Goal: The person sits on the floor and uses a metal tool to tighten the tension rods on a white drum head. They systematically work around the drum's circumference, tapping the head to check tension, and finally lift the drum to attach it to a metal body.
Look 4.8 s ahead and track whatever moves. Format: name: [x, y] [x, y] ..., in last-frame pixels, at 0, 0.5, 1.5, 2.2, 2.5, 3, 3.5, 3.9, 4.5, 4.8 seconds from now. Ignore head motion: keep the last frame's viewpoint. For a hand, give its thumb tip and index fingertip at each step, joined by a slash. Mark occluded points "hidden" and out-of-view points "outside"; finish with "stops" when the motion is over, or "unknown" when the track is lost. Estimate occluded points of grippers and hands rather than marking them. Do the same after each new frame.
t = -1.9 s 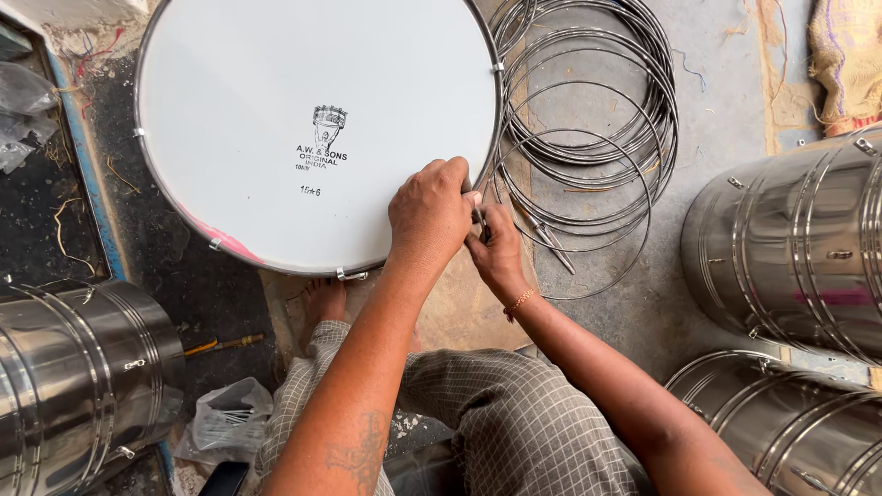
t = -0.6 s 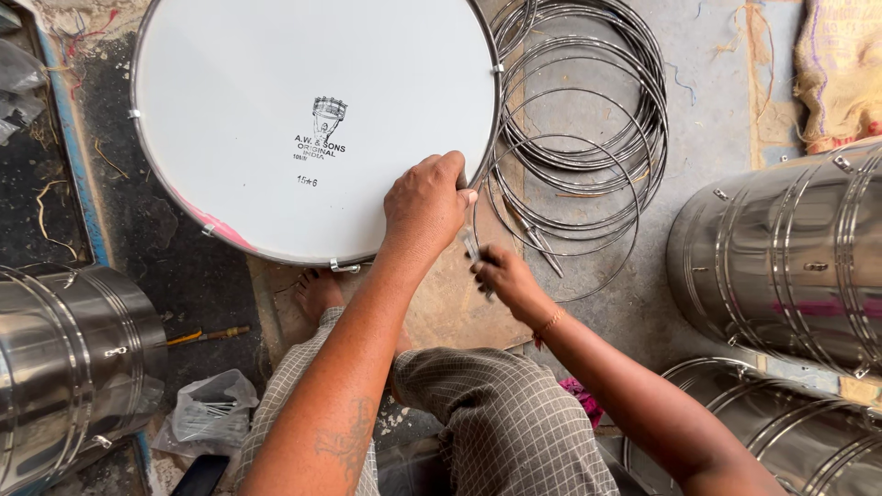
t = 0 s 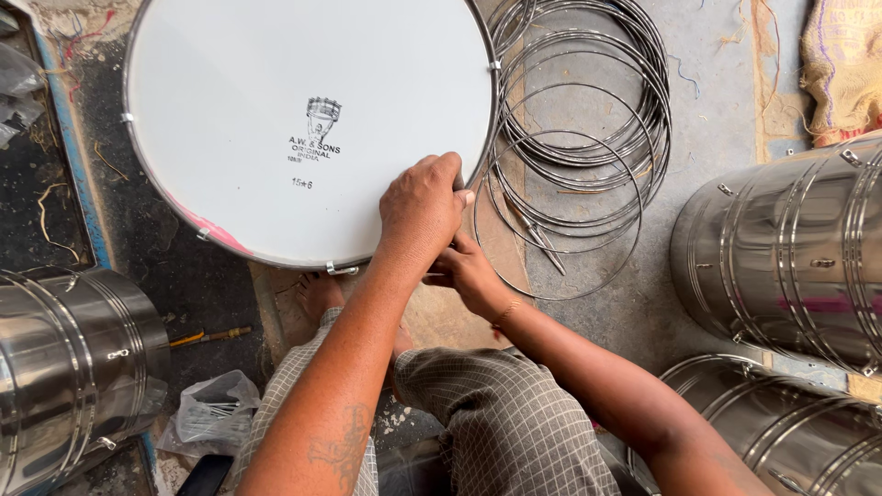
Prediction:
steel drum with white head: [310, 99] [313, 102] [316, 100] [317, 102] [325, 99] [305, 85] [340, 85] [297, 92] [321, 89] [322, 87]
small metal wrench: [438, 267] [502, 198] [488, 207] [457, 264] [498, 197] [542, 204] [525, 145] [527, 208] [445, 265] [484, 213]
left hand: [470, 197]/[452, 192] [470, 196]/[450, 191] [471, 198]/[451, 190] [473, 197]/[454, 193] [480, 198]/[461, 191] [383, 196]/[354, 163] [234, 175]/[220, 183] [379, 204]/[362, 206] [465, 213]/[445, 196] [468, 214]/[447, 197]
right hand: [437, 246]/[429, 241] [510, 198]/[516, 203] [486, 211]/[489, 214] [453, 256]/[451, 256] [490, 204]/[493, 204] [548, 210]/[538, 214] [505, 153]/[516, 160] [526, 197]/[524, 203] [445, 261]/[438, 262] [484, 212]/[483, 211]

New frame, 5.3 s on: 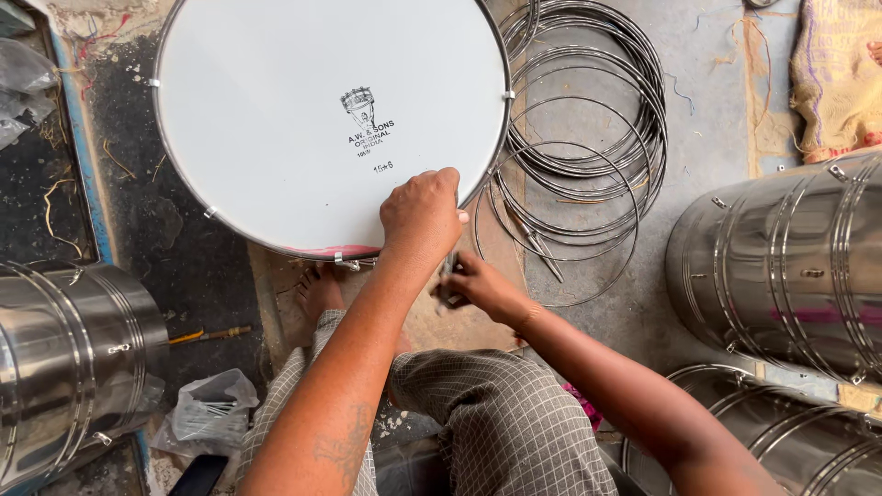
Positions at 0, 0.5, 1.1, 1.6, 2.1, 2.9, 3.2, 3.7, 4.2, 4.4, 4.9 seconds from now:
steel drum with white head: [332, 94] [339, 94] [334, 90] [331, 88] [335, 91] [327, 93] [330, 60] [360, 77] [356, 92] [367, 83] [373, 86]
small metal wrench: [446, 273] [485, 221] [435, 276] [462, 258] [476, 263] [485, 222] [537, 188] [562, 74] [478, 288] [456, 280] [497, 226]
left hand: [465, 214]/[445, 200] [467, 219]/[450, 204] [463, 219]/[446, 202] [461, 218]/[446, 203] [458, 218]/[447, 202] [465, 213]/[443, 200] [205, 128]/[139, 109] [303, 216]/[245, 189] [496, 216]/[471, 203] [499, 218]/[476, 202] [503, 218]/[470, 205]
right hand: [446, 272]/[443, 272] [486, 221]/[493, 226] [421, 266]/[419, 262] [454, 256]/[449, 260] [478, 277]/[476, 278] [494, 221]/[505, 224] [529, 196]/[536, 204] [548, 89]/[555, 100] [474, 295]/[479, 296] [452, 274]/[459, 277] [502, 224]/[505, 230]

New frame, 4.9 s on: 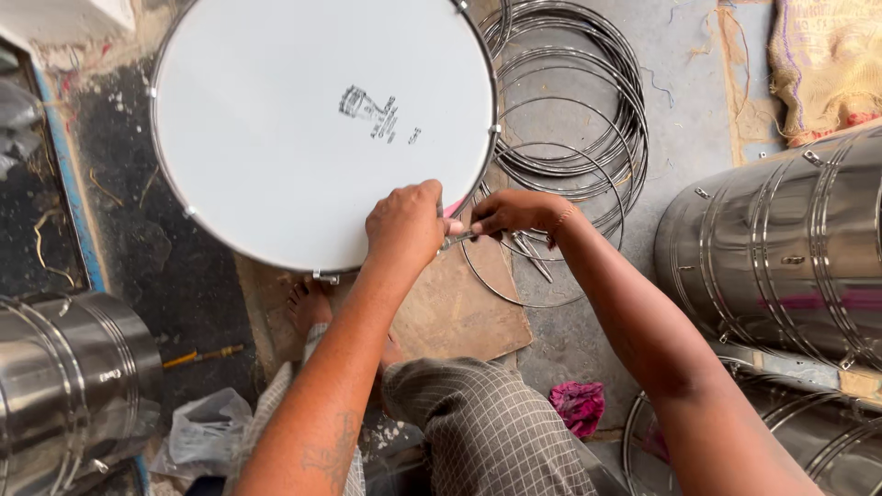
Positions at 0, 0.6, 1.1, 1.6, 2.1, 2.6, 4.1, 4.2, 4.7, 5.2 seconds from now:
steel drum with white head: [324, 113] [321, 114] [319, 116] [322, 116] [320, 116] [324, 116] [304, 100] [292, 101] [326, 98] [319, 102]
small metal wrench: [469, 233] [422, 285] [480, 227] [429, 282] [482, 234] [443, 276] [553, 132] [506, 241] [425, 292] [473, 256]
left hand: [464, 226]/[431, 216] [459, 225]/[430, 215] [462, 227]/[429, 217] [460, 226]/[430, 215] [462, 228]/[430, 216] [462, 226]/[431, 217] [344, 234]/[328, 244] [416, 217]/[394, 208] [445, 221]/[429, 215] [446, 227]/[431, 210]
right hand: [472, 230]/[478, 237] [418, 281]/[420, 280] [482, 229]/[500, 233] [426, 279]/[426, 280] [483, 233]/[488, 238] [435, 275]/[434, 280] [549, 140]/[541, 143] [502, 232]/[500, 237] [424, 279]/[421, 279] [478, 263]/[483, 268]

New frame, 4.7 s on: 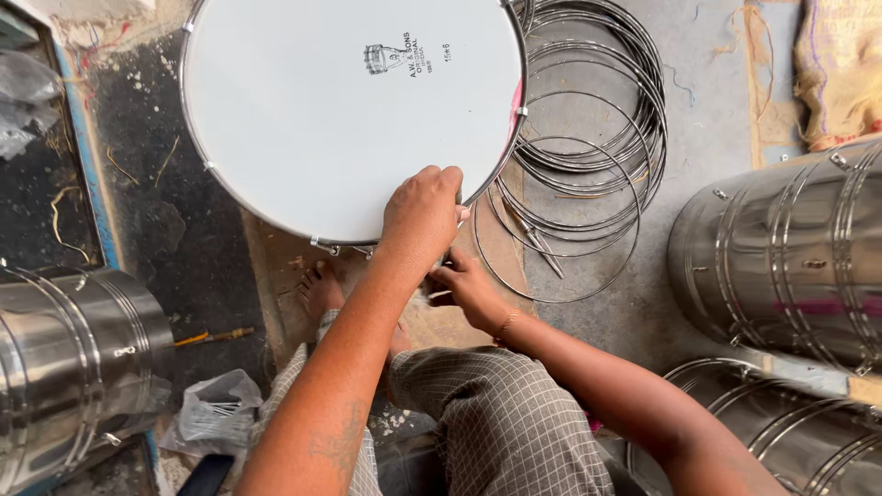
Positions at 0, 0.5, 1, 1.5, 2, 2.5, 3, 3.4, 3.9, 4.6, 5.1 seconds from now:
steel drum with white head: [354, 79] [347, 82] [346, 79] [348, 77] [343, 77] [345, 88] [342, 90] [339, 88] [344, 87] [362, 78] [346, 75]
small metal wrench: [434, 278] [482, 246] [447, 271] [475, 257] [459, 265] [464, 279] [482, 244] [473, 270] [477, 267] [524, 167] [522, 230]
left hand: [462, 207]/[446, 201] [462, 213]/[448, 195] [463, 209]/[449, 195] [464, 209]/[452, 191] [459, 203]/[448, 192] [452, 199]/[451, 192] [447, 205]/[445, 200] [447, 197]/[448, 193] [462, 206]/[452, 196] [245, 156]/[240, 168] [443, 198]/[422, 198]
right hand: [434, 265]/[431, 266] [488, 253]/[491, 258] [443, 268]/[438, 270] [478, 268]/[480, 273] [452, 258]/[444, 264] [467, 287]/[462, 292] [469, 250]/[468, 245] [475, 283]/[473, 282] [472, 271]/[467, 276] [508, 164]/[516, 162] [513, 222]/[514, 228]

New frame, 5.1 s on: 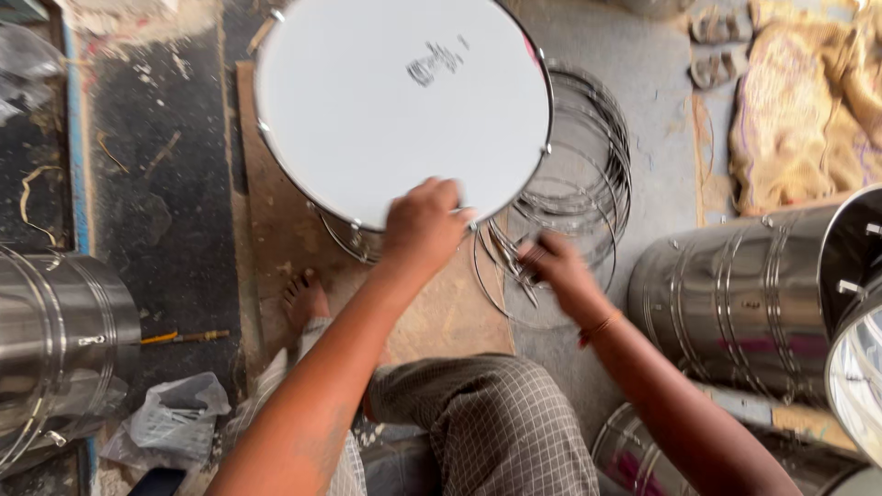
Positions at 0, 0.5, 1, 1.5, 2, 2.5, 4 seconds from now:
small metal wrench: [529, 256] [440, 296] [489, 250] [443, 301] [487, 259] [446, 301] [469, 294]
left hand: [471, 216]/[451, 214] [479, 231]/[467, 212] [480, 233]/[462, 217] [479, 229]/[467, 212] [469, 223]/[465, 213] [473, 226]/[465, 215] [468, 210]/[468, 208]
right hand: [522, 248]/[521, 255] [424, 288]/[419, 284] [493, 254]/[495, 258] [431, 286]/[423, 287] [487, 265]/[488, 255] [435, 283]/[430, 284] [470, 303]/[462, 303]

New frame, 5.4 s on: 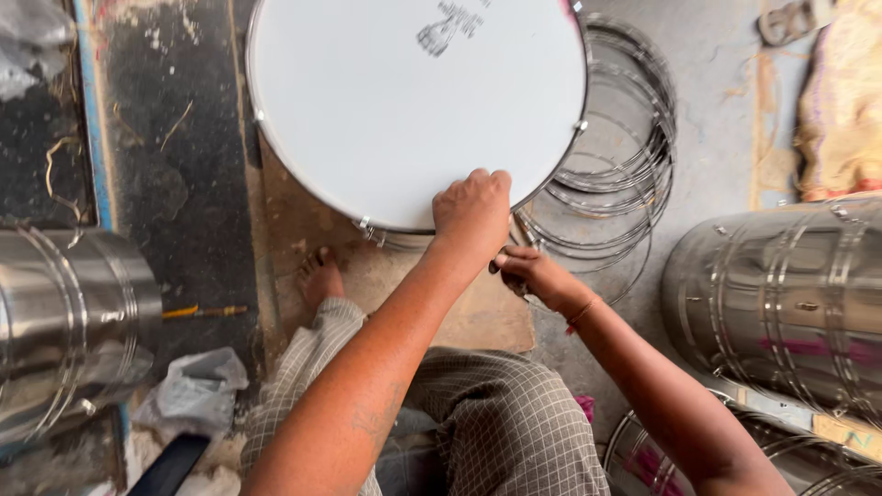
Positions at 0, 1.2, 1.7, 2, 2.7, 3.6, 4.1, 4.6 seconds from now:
small metal wrench: [507, 267] [531, 265] [500, 242] [484, 232] hidden hidden [496, 234] hidden
left hand: [497, 200]/[494, 196] [463, 200]/[444, 194] [475, 219]/[461, 202] [473, 226]/[460, 203] [476, 220]/[468, 203] [475, 221]/[462, 202] [484, 222]/[471, 204] [475, 217]/[467, 203]
right hand: [498, 257]/[493, 271] [535, 247]/[526, 250] [421, 269]/[414, 267] [473, 240]/[470, 244] [421, 283]/[415, 279] [422, 264]/[411, 261] [484, 244]/[481, 246] [411, 276]/[411, 270]

